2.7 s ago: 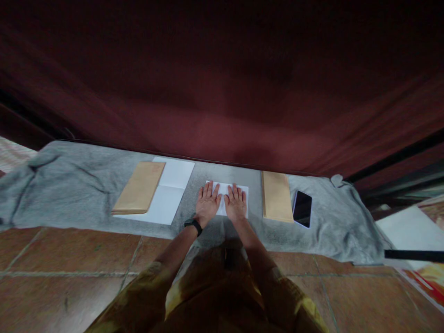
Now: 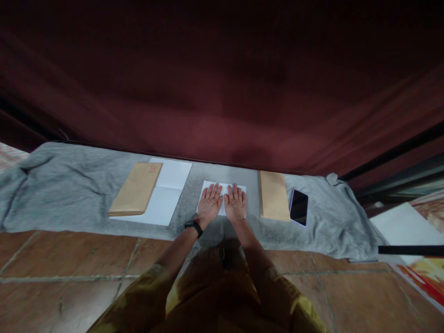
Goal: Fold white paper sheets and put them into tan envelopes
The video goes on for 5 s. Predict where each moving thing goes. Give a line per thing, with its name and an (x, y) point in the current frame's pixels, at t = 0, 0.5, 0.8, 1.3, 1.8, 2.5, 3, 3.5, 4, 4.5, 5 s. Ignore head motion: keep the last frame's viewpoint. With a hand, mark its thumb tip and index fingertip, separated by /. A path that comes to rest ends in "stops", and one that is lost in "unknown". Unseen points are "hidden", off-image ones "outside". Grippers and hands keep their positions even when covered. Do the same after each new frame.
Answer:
left hand: (220, 199)/(221, 188) (214, 199)/(212, 187) (211, 201)/(206, 189) (216, 212)/(217, 198) (216, 220)/(214, 205) (212, 221)/(213, 208) (217, 227)/(221, 215) (217, 227)/(219, 215) (224, 227)/(229, 207) (214, 206)/(216, 210) unknown
right hand: (226, 197)/(229, 187) (234, 199)/(239, 189) (238, 200)/(243, 191) (228, 212)/(230, 200) (225, 221)/(230, 207) (239, 209)/(239, 200) (238, 193)/(238, 186) (243, 198)/(240, 196) (241, 191)/(239, 188) (249, 197)/(248, 190) (225, 223)/(222, 210)

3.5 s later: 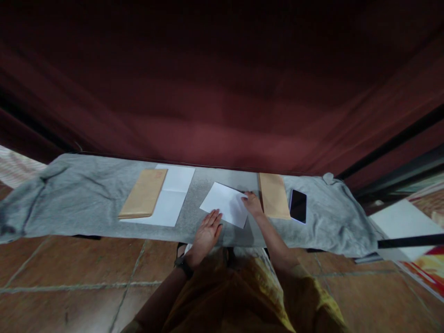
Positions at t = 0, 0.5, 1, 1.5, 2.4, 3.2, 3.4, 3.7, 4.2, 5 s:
left hand: (220, 226)/(222, 215) (227, 225)/(231, 206) (217, 205)/(219, 210) unknown
right hand: (244, 199)/(241, 197) (242, 191)/(240, 188) (250, 196)/(249, 190) (228, 222)/(225, 210) (222, 226)/(223, 213) (230, 228)/(237, 213) (233, 229)/(240, 214) (235, 229)/(241, 214) (234, 228)/(241, 214) (219, 220)/(220, 207)

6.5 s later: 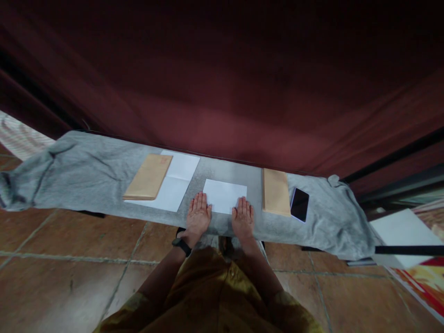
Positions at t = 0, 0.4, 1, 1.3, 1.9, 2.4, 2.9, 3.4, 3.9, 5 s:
left hand: (209, 206)/(204, 195) (211, 206)/(207, 193) (222, 205)/(226, 193) (219, 201)/(220, 190) (214, 200)/(211, 188) (211, 199)/(207, 188) (224, 200)/(228, 190) (223, 196)/(226, 186) (221, 192)/(221, 183) (217, 193)/(215, 183)
right hand: (235, 210)/(240, 199) (239, 211)/(245, 200) (225, 202)/(226, 193) (225, 202)/(228, 192) (232, 202)/(239, 192) (237, 204)/(244, 195) (226, 196)/(227, 188) (225, 195)/(226, 187) (227, 193)/(230, 185) (238, 196)/(245, 188)

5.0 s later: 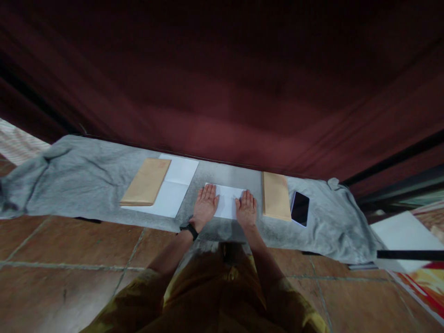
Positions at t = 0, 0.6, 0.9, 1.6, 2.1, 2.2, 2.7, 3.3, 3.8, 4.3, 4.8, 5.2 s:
left hand: (217, 198)/(215, 187) (228, 217)/(228, 204) (227, 227)/(227, 213) (224, 220)/(227, 208) (227, 203)/(228, 193) (227, 202)/(228, 191) (226, 200)/(224, 189) (213, 202)/(210, 190) (213, 207)/(210, 195) (220, 221)/(226, 206) (225, 221)/(226, 206) (225, 221)/(227, 205)
right hand: (238, 200)/(245, 192) (227, 203)/(225, 195) (222, 201)/(222, 194) (227, 205)/(227, 197) (230, 207)/(231, 197) (230, 207)/(232, 197) (233, 206)/(238, 196) (242, 210)/(246, 199) (239, 211)/(243, 199) (225, 217)/(227, 205) (234, 218)/(238, 206) (240, 219)/(246, 207)

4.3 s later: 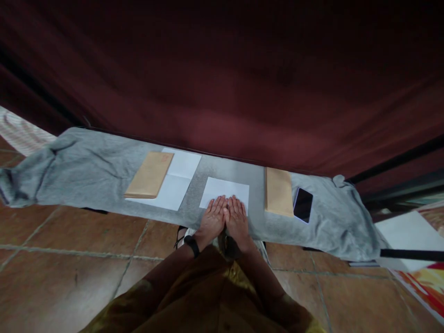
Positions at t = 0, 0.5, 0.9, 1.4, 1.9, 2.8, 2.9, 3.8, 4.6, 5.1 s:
left hand: (222, 215)/(228, 200) (227, 215)/(228, 201) (227, 215)/(229, 200) (221, 206)/(224, 193) (222, 204)/(224, 194) (225, 195)/(229, 186) (224, 195)/(228, 185) (212, 193)/(210, 182) (217, 206)/(216, 194) (209, 199)/(206, 191)
right hand: (227, 211)/(229, 200) (236, 213)/(240, 200) (241, 214)/(247, 202) (227, 207)/(229, 196) (226, 207)/(227, 196) (228, 196)/(229, 189) (227, 194)/(228, 187) (239, 197)/(246, 188) (232, 209)/(234, 198) (234, 210)/(237, 197)

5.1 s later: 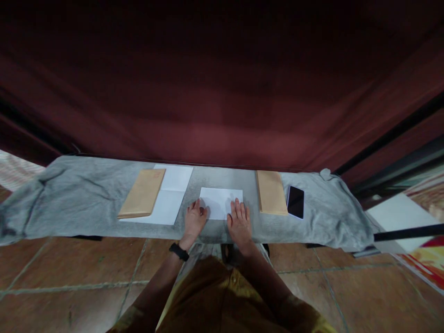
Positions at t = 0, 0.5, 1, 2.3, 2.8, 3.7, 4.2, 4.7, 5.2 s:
folded white paper sheet: (221, 203) (223, 206) (212, 186) (220, 210) (220, 210) (220, 202) stops
left hand: (204, 209)/(201, 201) (206, 208)/(206, 209) (206, 203)/(208, 200) (201, 221)/(209, 216) (203, 219)/(210, 216) (206, 211)/(205, 211) (206, 207)/(204, 199) (206, 207)/(206, 200) (216, 215)/(219, 201)
right hand: (230, 216)/(232, 203) (230, 216)/(231, 203) (236, 217)/(239, 201) (240, 223)/(230, 215) (239, 220)/(230, 213) (235, 210)/(234, 207) (234, 207)/(236, 198) (234, 207)/(235, 198) (217, 213)/(218, 201)

